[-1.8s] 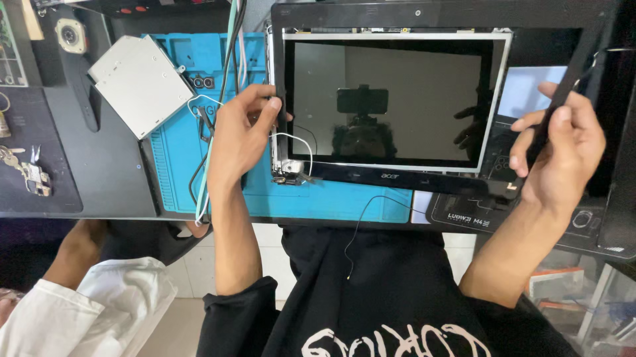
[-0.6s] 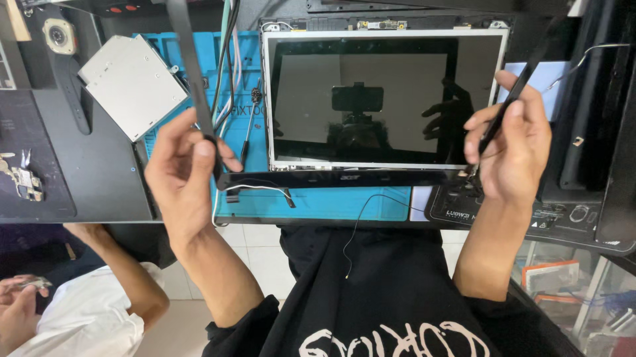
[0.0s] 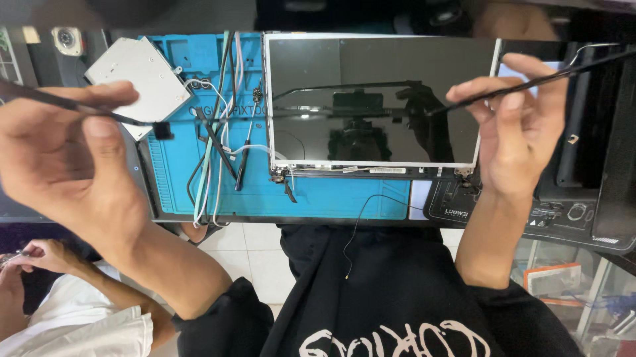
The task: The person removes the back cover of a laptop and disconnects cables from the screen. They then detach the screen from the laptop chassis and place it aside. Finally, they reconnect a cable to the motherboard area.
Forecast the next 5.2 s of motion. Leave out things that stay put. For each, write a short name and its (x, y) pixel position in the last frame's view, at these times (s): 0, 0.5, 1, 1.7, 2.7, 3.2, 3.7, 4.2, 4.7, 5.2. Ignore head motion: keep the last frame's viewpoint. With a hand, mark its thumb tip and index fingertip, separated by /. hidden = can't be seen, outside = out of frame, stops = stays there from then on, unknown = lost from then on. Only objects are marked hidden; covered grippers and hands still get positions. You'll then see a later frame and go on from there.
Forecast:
black Acer screen bezel: (303, 117) (364, 173) (374, 178) outside hidden hidden hidden hidden hidden hidden
thin white antenna wire: (243, 149) (243, 149) (243, 149) (243, 149) (243, 149) (243, 149) (243, 149) (275, 210) (303, 242) (311, 231)
black display cable with connector: (290, 193) (290, 193) (290, 193) (290, 193) (290, 193) (290, 193) (290, 193) (290, 193) (290, 193) (305, 196)
left hand: (88, 110)/(65, 96) (194, 130)/(181, 126) (232, 99)/(219, 76) outside unknown
right hand: (511, 97)/(512, 69) (576, 95)/(546, 86) (504, 173)/(504, 137) outside outside (489, 184)/(500, 162) (472, 164)/(490, 148) (377, 187)/(379, 161) (313, 202)/(308, 183) (306, 187)/(302, 173)

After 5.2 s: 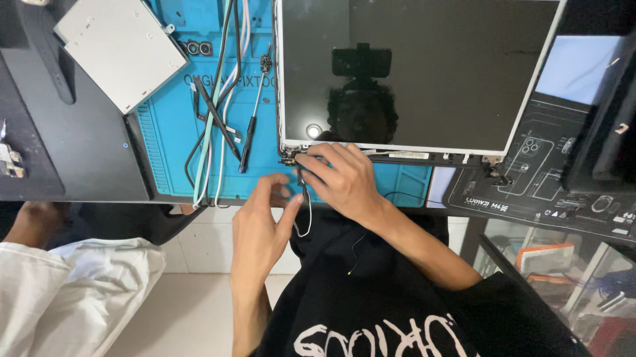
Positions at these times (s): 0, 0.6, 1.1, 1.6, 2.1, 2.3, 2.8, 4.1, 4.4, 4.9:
thin white antenna wire: (308, 220) (310, 217) (306, 216) (283, 209) (298, 179) (295, 177) (298, 206) (297, 205) (295, 208) (289, 206)
black display cable with connector: (303, 183) (316, 181) (300, 192) (297, 195) (320, 196) (321, 194) (309, 193) (313, 173) (313, 179) (323, 179)
left hand: (302, 197)/(285, 182) (309, 196)/(299, 170) (295, 194)/(297, 182) (288, 195)/(289, 186) (309, 198)/(313, 189) (316, 192)/(313, 186) (311, 184)/(306, 180) (315, 179)/(312, 174) (308, 187)/(306, 190) (300, 178)/(298, 176)
right hand: (304, 174)/(301, 159) (308, 172)/(304, 157) (306, 174)/(305, 159) (307, 163)/(307, 155) (307, 165)/(312, 156) (311, 171)/(310, 157) (318, 182)/(310, 164) (327, 173)/(325, 166) (334, 194)/(329, 191) (321, 197)/(317, 173)

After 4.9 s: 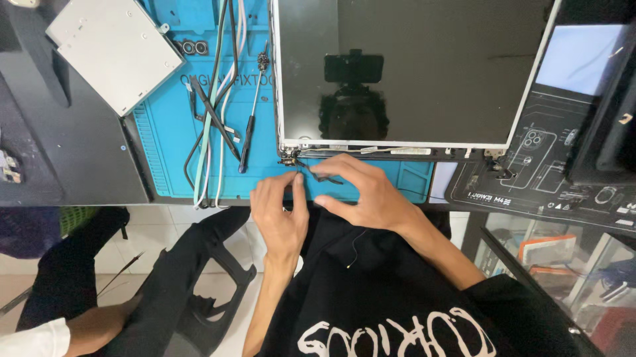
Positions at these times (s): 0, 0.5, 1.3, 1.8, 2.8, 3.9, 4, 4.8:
thin white antenna wire: (289, 206) (295, 196) (299, 214) (298, 193) stops
black display cable with connector: (323, 178) (318, 171) (318, 176) (314, 166) stops
left hand: (300, 177)/(297, 176) (302, 177)/(299, 177) (297, 241)/(290, 241) (278, 166)/(278, 150) (286, 170)/(282, 157) (279, 173)/(283, 166) (282, 169)/(282, 168) (285, 167)/(285, 169)
right hand: (322, 197)/(318, 172) (313, 176)/(309, 163) (307, 180)/(307, 161) (301, 171)/(296, 141) (306, 168)/(297, 139) stops

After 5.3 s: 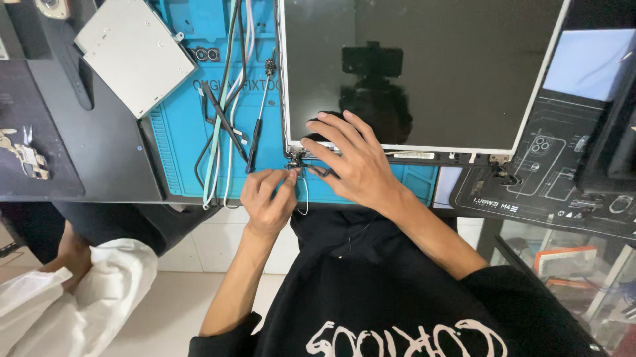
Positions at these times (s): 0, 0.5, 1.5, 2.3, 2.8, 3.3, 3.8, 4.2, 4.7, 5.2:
laptop screen assembly: (415, 71) (415, 71) (391, 77) (408, 75) (411, 73) (411, 61) (425, 28) (424, 20) (425, 24) (425, 32)
left hand: (292, 170)/(292, 172) (290, 173)/(290, 163) (387, 58)/(350, 5) (300, 65)/(272, 35) (303, 62)/(277, 32) (300, 50)/(276, 24) (298, 19)/outside outside outside (246, 102)/(240, 93)
right hand: (317, 170)/(305, 142) (316, 184)/(307, 140) (479, 87)/(524, 25) (561, 12)/outside (571, 10)/outside outside outside outside outside outside

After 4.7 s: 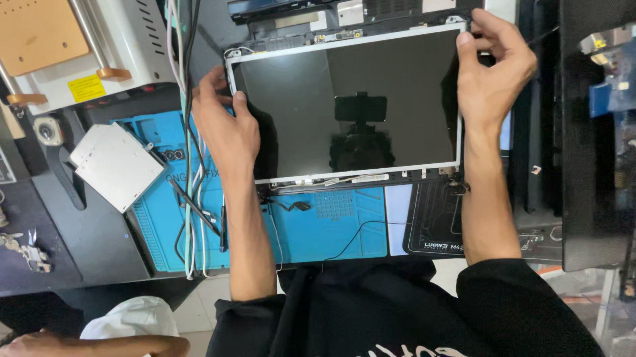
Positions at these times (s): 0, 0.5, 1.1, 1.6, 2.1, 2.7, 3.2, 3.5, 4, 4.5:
laptop screen assembly: (350, 107) (346, 117) (335, 122) stops
black-handled screwdriver: (224, 213) (224, 213) (192, 239) (166, 248) (182, 247) (190, 244) (202, 238) (210, 234) (206, 238) (199, 244)
left hand: (238, 97)/(219, 68) (208, 193)/(203, 186) (206, 223)/(201, 220) (184, 245)/(181, 231) (201, 243)/(193, 232) (205, 247)/(197, 233) (208, 247)/(207, 238) (211, 246)/(203, 240) (211, 245)/(203, 240) (216, 236)/(196, 240)
right hand: (465, 41)/(479, 14) (453, 77)/(451, 46) (317, 174)/(302, 144) (269, 203)/(254, 178) (280, 203)/(263, 197) stops

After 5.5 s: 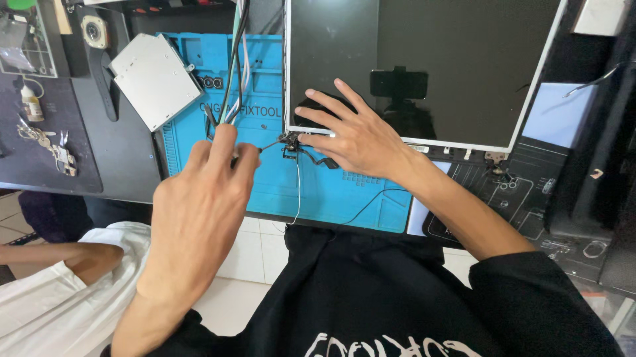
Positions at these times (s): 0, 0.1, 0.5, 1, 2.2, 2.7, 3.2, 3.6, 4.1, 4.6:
black-handled screwdriver: (259, 150) (261, 150) (258, 152) (255, 152) (256, 150) (256, 147) (271, 145) stops
left hand: (243, 172)/(237, 157) (245, 170)/(234, 162) (251, 167)/(234, 161) (252, 166)/(230, 162) (249, 160)/(230, 163) (247, 157)/(232, 156) (263, 160)/(249, 161) (263, 163)/(254, 152) (262, 169)/(253, 157) (258, 166)/(251, 158)
right hand: (318, 152)/(304, 141) (318, 151)/(303, 141) (318, 151)/(303, 140) (319, 151)/(305, 140) (317, 145)/(316, 119) stops

